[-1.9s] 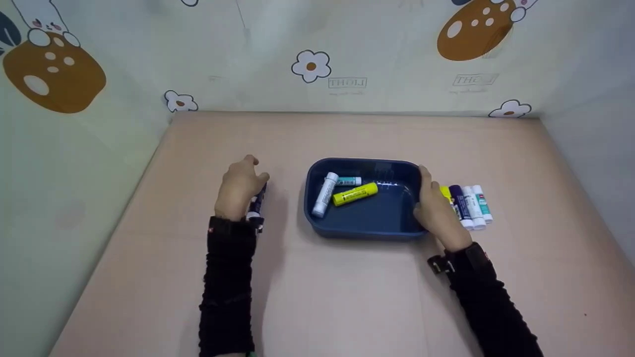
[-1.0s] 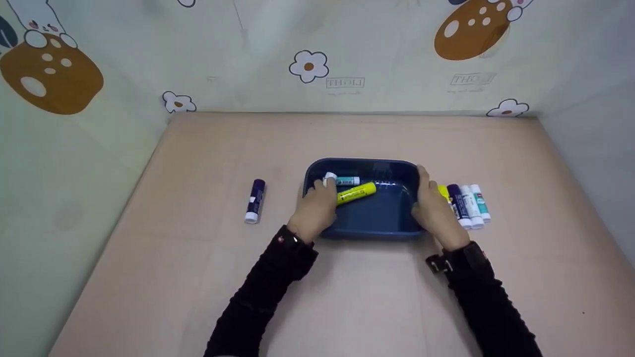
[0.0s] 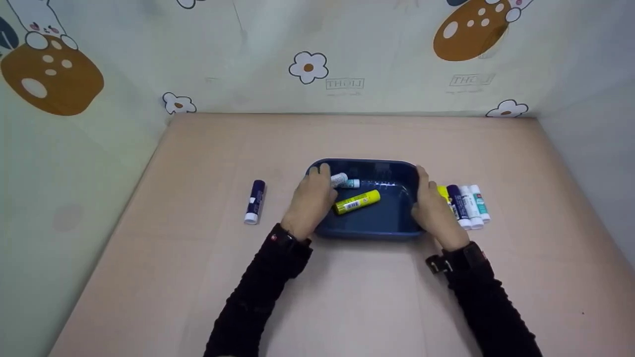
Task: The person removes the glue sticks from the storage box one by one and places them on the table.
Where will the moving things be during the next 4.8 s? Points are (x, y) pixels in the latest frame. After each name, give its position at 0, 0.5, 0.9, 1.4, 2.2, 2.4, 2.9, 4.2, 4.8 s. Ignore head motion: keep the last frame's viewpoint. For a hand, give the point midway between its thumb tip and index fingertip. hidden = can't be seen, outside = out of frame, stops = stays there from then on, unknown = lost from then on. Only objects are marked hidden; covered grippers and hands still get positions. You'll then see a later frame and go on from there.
white glue stick: (335, 181) (317, 167) (279, 165) (228, 182) (236, 199) (240, 201) stops
left hand: (326, 186) (308, 166) (269, 159) (222, 176) (229, 193) (232, 202) (236, 192) (338, 189) (337, 203)

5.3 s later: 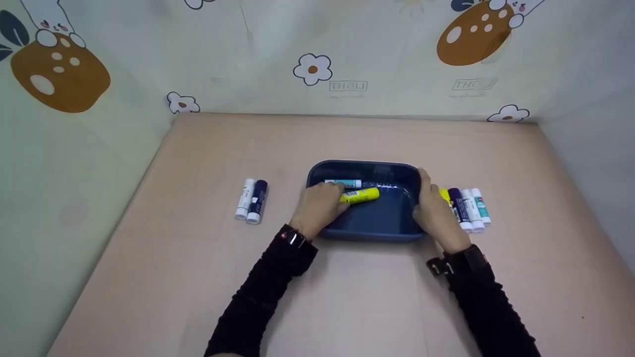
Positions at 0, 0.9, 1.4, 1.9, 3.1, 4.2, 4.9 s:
yellow glue stick: (357, 196) (290, 165) (275, 179) (278, 202) (272, 209) stops
teal and white glue stick: (343, 183) (343, 183) (343, 183) (343, 183) (348, 184) (340, 209) (321, 173)
left hand: (340, 201) (282, 163) (268, 180) (273, 206) (337, 193) (333, 201) (321, 177)

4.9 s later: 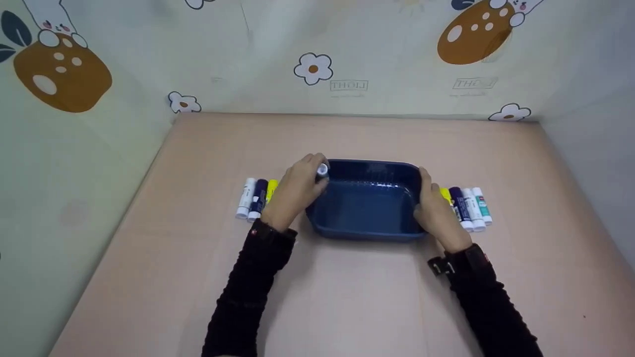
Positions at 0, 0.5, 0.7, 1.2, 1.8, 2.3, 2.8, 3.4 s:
teal and white glue stick: (321, 172) (284, 172) (286, 178) (285, 193) (283, 211) stops
left hand: (322, 176) (284, 179) (282, 184) (283, 193) (281, 198) (300, 194) (301, 214) (302, 202)

